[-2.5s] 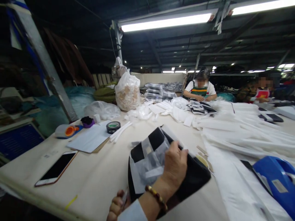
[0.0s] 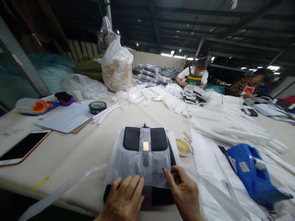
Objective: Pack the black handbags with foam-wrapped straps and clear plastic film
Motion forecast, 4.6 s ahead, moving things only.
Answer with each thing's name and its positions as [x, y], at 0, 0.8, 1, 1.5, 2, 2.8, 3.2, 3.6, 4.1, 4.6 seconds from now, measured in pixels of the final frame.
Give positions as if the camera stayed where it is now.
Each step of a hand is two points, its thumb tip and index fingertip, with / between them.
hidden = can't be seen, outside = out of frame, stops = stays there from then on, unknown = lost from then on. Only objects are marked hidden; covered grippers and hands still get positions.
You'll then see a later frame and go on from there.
long translucent film strip: [67, 186] [67, 186] [67, 186] [67, 186] [201, 177] [198, 164] [196, 164] [195, 164] [195, 164] [194, 170]
left hand: [141, 194]/[144, 181] [147, 193]/[150, 178] [147, 193]/[150, 179] [146, 195]/[151, 180] [158, 197]/[159, 181] [161, 196]/[162, 180] stops
right hand: [165, 171]/[168, 175] [167, 160]/[170, 168] [169, 152]/[169, 162] [171, 163]/[172, 173] [188, 177]/[189, 174] [188, 166]/[190, 171] [189, 166]/[191, 170] [188, 167]/[191, 168] [187, 164]/[191, 167] [187, 167]/[190, 168]

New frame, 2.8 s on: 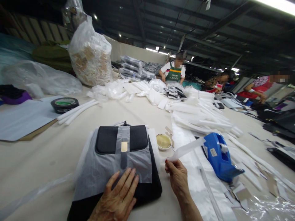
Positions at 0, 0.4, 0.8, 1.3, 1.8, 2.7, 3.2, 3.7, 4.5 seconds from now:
long translucent film strip: [175, 157] [174, 157] [173, 157] [173, 157] [173, 162] [172, 159] [171, 161] [171, 160] [171, 158]
right hand: [166, 160]/[169, 165] [167, 160]/[169, 164] [166, 161]/[170, 161] [166, 159]/[169, 161] [166, 161]/[169, 162] [166, 154]/[167, 158] [162, 158]/[163, 159] [163, 159]/[164, 156] [163, 156]/[164, 156]

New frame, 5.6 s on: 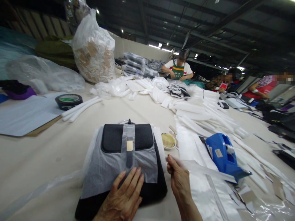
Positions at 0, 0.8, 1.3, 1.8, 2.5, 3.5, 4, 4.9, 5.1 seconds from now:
long translucent film strip: [177, 162] [163, 175] [145, 163] [144, 159] [144, 158] [57, 181] [50, 186] [123, 175] [128, 170]
left hand: [143, 196]/[146, 179] [157, 188]/[158, 167] [157, 190]/[162, 174] [157, 192]/[157, 176] [103, 215]/[110, 208] [78, 169]/[77, 177] [59, 174]/[63, 183] [99, 173]/[110, 172] [105, 170]/[115, 170]
right hand: [168, 156]/[169, 156] [164, 161]/[161, 151] [158, 162]/[148, 148] [150, 160]/[141, 149] [145, 156]/[138, 150] [143, 157]/[137, 149] [143, 157]/[137, 150] [147, 161]/[137, 150] [145, 160]/[137, 150]

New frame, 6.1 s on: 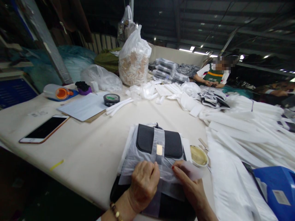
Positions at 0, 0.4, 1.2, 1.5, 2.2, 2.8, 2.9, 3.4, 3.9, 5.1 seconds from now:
long translucent film strip: [165, 170] [167, 170] [167, 170] [166, 171] [163, 167] [168, 172] [170, 173] [161, 172] [154, 172] [143, 168]
left hand: [155, 167]/[159, 168] [158, 171]/[163, 171] [162, 179]/[168, 180] [166, 184]/[169, 183] [166, 178]/[170, 180] [168, 180]/[171, 179] [169, 181]/[172, 178] [168, 185]/[174, 181] [169, 194]/[170, 182] unknown
right hand: [175, 166]/[173, 170] [179, 167]/[178, 166] [176, 168]/[175, 165] [176, 168]/[177, 165] [181, 167]/[180, 163] [189, 188]/[179, 170] [188, 186]/[178, 171] [174, 174]/[167, 179] [156, 173]/[161, 183] [142, 168]/[147, 172]

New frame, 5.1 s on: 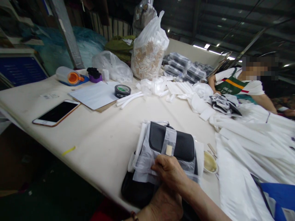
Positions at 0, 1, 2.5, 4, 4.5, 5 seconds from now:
long translucent film strip: [154, 167] [153, 168] [149, 166] hidden hidden [167, 169]
small piece of clear tape: hidden hidden hidden hidden outside [199, 202]
right hand: [153, 167]/[160, 171] [153, 166]/[155, 166] [146, 167]/[156, 163] unknown

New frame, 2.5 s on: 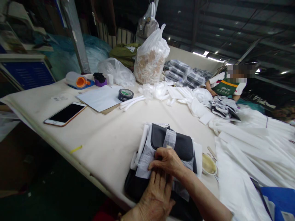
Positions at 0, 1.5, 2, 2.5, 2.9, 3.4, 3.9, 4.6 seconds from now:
long translucent film strip: [151, 165] hidden hidden [164, 167] [151, 165] [151, 165] [150, 163] [150, 163]
small piece of clear tape: hidden hidden outside [197, 195] [152, 163] [150, 162] [149, 163] hidden

